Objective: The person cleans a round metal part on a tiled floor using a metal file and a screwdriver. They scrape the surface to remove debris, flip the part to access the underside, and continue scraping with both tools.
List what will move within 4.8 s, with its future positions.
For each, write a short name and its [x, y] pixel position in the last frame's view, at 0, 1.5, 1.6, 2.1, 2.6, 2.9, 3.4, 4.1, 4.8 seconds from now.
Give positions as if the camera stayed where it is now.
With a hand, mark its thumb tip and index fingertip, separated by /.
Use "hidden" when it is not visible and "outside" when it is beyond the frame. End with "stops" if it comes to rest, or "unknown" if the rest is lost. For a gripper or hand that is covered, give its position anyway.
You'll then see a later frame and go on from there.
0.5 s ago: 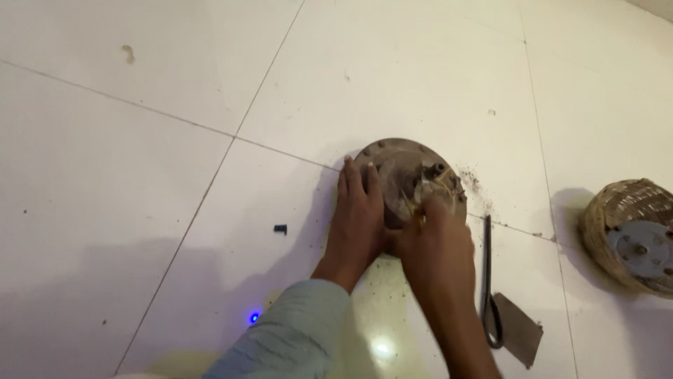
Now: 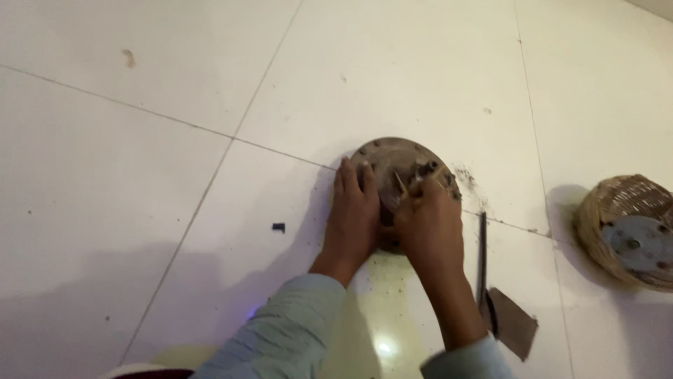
small folded piece of sandpaper: [408, 186] [400, 208] [394, 197] [396, 190] [392, 197] [392, 196] [392, 208] [396, 190] [398, 177]
left hand: [404, 230]/[362, 162] [398, 224]/[360, 165] [382, 209]/[360, 158] [386, 211]/[360, 162] [377, 207]/[360, 163] [376, 207]/[362, 162] [382, 210]/[362, 165] [378, 204]/[367, 164] [388, 219]/[361, 165]
right hand: [411, 203]/[414, 204] [397, 223]/[403, 219] [397, 213]/[401, 209] [397, 207]/[400, 204] [395, 211]/[397, 211] [392, 210]/[395, 207] [393, 209]/[398, 202] [395, 209]/[402, 196] [396, 199]/[405, 197]

